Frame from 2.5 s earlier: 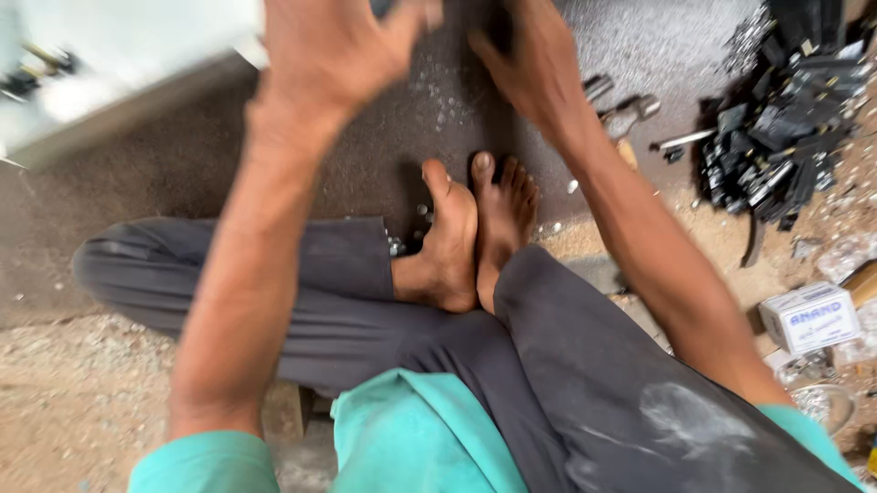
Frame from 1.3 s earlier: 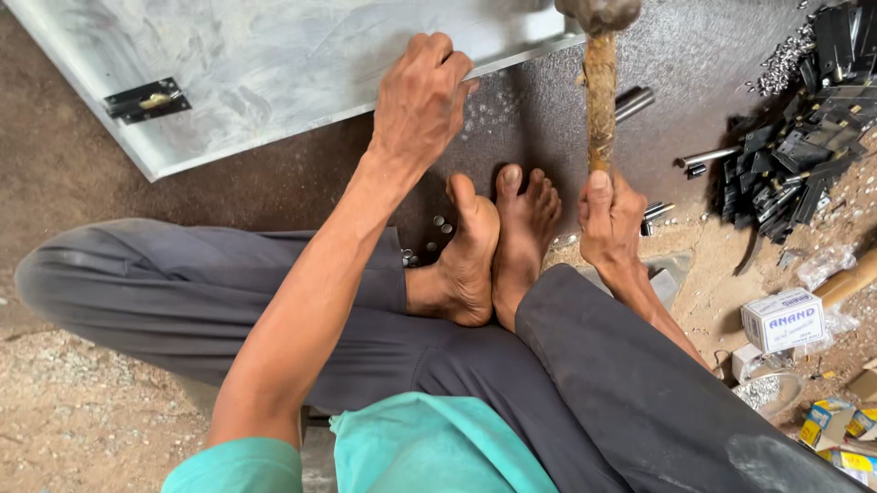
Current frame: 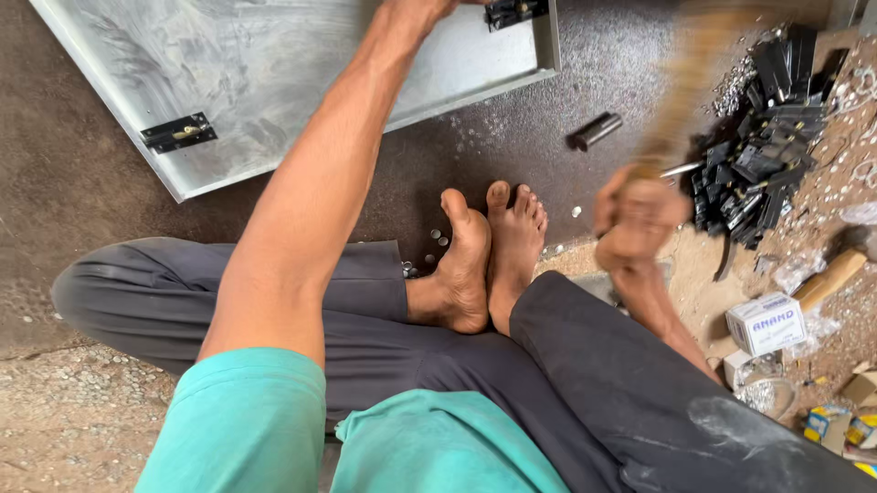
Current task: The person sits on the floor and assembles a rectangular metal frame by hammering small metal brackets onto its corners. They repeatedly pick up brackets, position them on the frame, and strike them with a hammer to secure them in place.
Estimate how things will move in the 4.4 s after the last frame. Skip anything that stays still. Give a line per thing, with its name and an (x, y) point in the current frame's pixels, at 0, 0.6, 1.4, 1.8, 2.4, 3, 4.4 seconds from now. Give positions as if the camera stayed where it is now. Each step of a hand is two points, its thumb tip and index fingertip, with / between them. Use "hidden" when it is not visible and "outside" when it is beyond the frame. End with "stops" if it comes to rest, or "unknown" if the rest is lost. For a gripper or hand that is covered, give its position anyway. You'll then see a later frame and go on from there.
rectangular galvanized metal tray: hidden (292, 42) outside (3, 8) outside stops
rectangular galvanized metal tray: hidden hidden hidden outside outside outside (255, 6)
wooden-handled ball-peen hammer: (678, 103) (584, 80) (623, 124) stops
right hand: (621, 190)/(602, 188) (597, 211)/(580, 200) (474, 132)/(475, 78) (347, 84)/(317, 45) outside (701, 136)/(724, 113) (716, 80)/(721, 70)

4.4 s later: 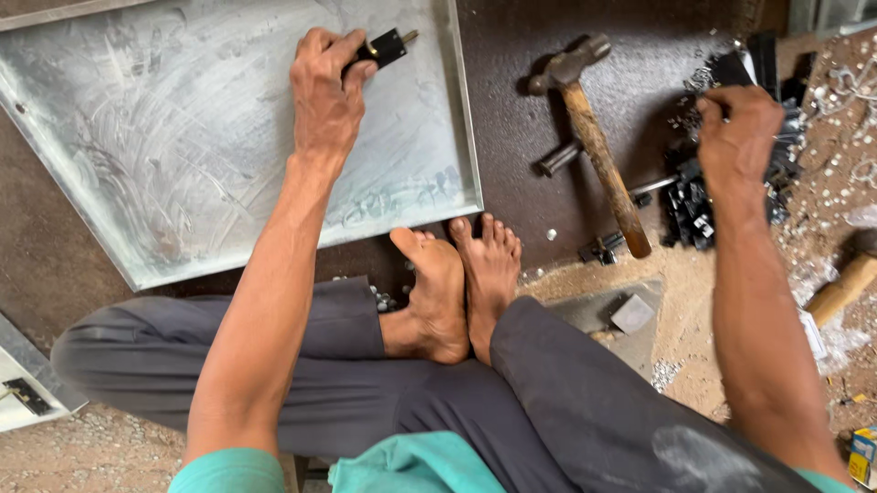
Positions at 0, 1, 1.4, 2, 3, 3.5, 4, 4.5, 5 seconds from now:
wooden-handled ball-peen hammer: (596, 144) (596, 144) (596, 144) (568, 99) (717, 72) (786, 110) (625, 93) (688, 51) (583, 12)
black latch bracket with brass pin: (384, 49) outside hidden hidden hidden hidden hidden outside outside
left hand: (376, 64)/(365, 24) (406, 3)/(395, 11) unknown

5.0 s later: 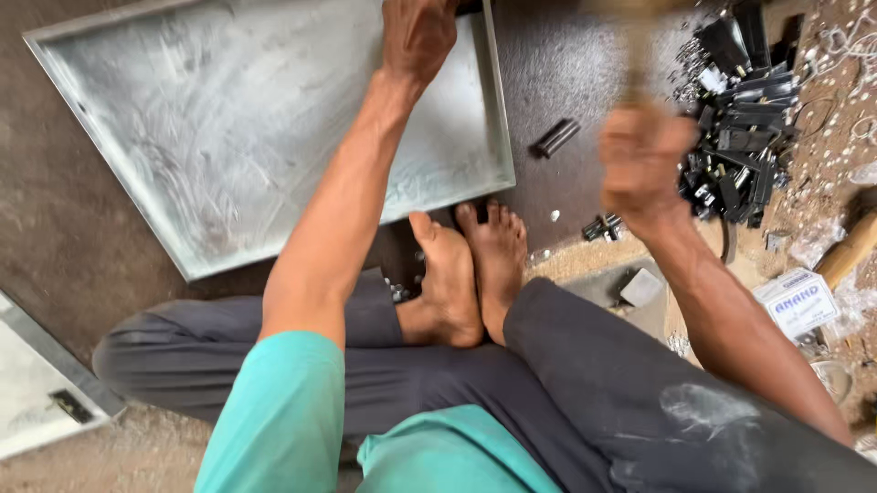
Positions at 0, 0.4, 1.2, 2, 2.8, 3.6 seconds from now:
rectangular galvanized metal tray: (274, 123) (274, 123) (274, 123) (274, 123) (334, 161) (327, 180)
wooden-handled ball-peen hammer: (639, 68) (619, 99) (595, 129) (650, 63) (644, 221) (644, 221)
black latch bracket with brass pin: (469, 5) (469, 5) (469, 5) (469, 5) (513, 67) hidden
short dark steel cylinder: (556, 137) (557, 139) hidden outside hidden hidden
left hand: (456, 8)/(465, 7) (542, 120)/(533, 73) (440, 4)/(444, 5) outside (455, 78)/(446, 58) (331, 229)/(314, 238)
right hand: (602, 126)/(607, 157) (627, 152)/(628, 187) (614, 199)/(615, 231) (622, 146)/(607, 172) (677, 150)/(682, 137) (505, 112)/(512, 105)

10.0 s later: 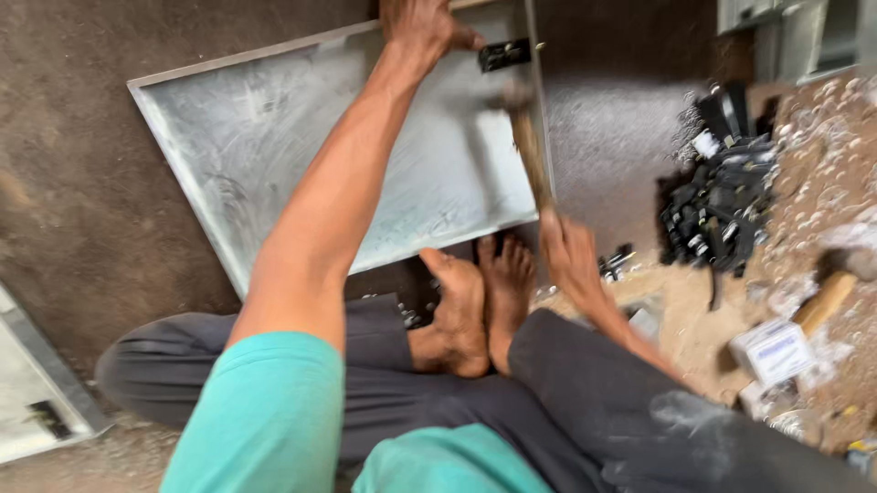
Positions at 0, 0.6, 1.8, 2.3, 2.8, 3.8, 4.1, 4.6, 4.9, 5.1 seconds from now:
rectangular galvanized metal tray: (343, 137) (346, 138) (268, 115) (319, 134) (315, 157) (327, 211) stops
wooden-handled ball-peen hammer: (532, 157) (610, 175) (603, 221) stops
black latch bracket with brass pin: hidden hidden hidden hidden hidden (385, 183) (386, 169) (421, 148) (416, 162) (414, 160)
left hand: (486, 40)/(456, 16) (471, 45)/outside (307, 266)/(312, 262) (307, 168)/(286, 155) (417, 244)/(393, 233) (384, 194)/(381, 163) (384, 179)/(379, 146) (403, 155)/(408, 148) (413, 167)/(412, 153) (406, 172)/(401, 153)
right hand: (542, 236)/(544, 220) (614, 201)/(637, 183) (497, 202)/(520, 163) (625, 213)/(640, 196) (738, 214)/(734, 197) (664, 171)/(671, 157) (676, 159)/(679, 155) (493, 168)/(493, 161) (459, 188)/(453, 180) (469, 152)/(462, 147)

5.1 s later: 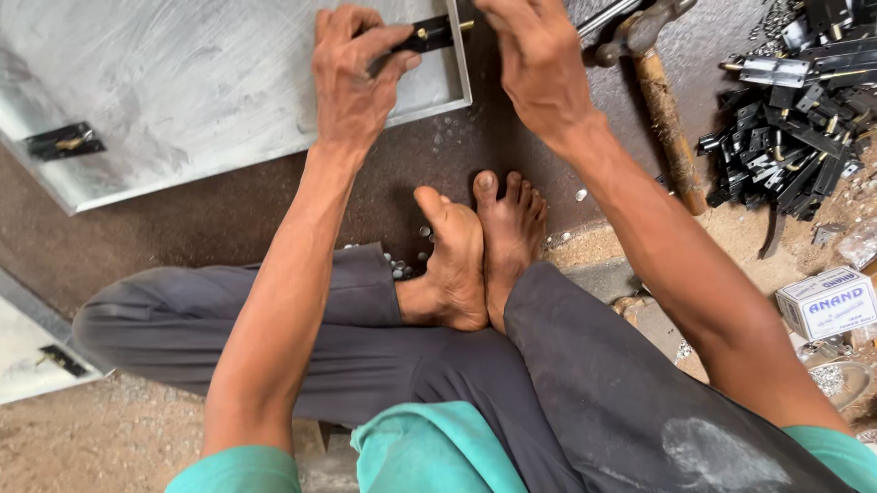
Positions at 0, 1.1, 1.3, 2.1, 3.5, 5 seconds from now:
wooden-handled ball-peen hammer: (663, 116) (662, 93) (674, 100) (535, 67) (559, 52) (730, 172)
black latch bracket with brass pin: (428, 34) (469, 23) (470, 15) (481, 17) (473, 12) (473, 12)
left hand: (419, 53)/(410, 25) (475, 20)/(450, 27) (475, 36)/(448, 21) (446, 26)/(441, 26) outside (652, 117)/(650, 101)
right hand: (499, 19)/(489, 10) (668, 143)/(706, 132) (664, 162)/(672, 160) (553, 124)/(567, 145) (582, 149)/(592, 178) unknown

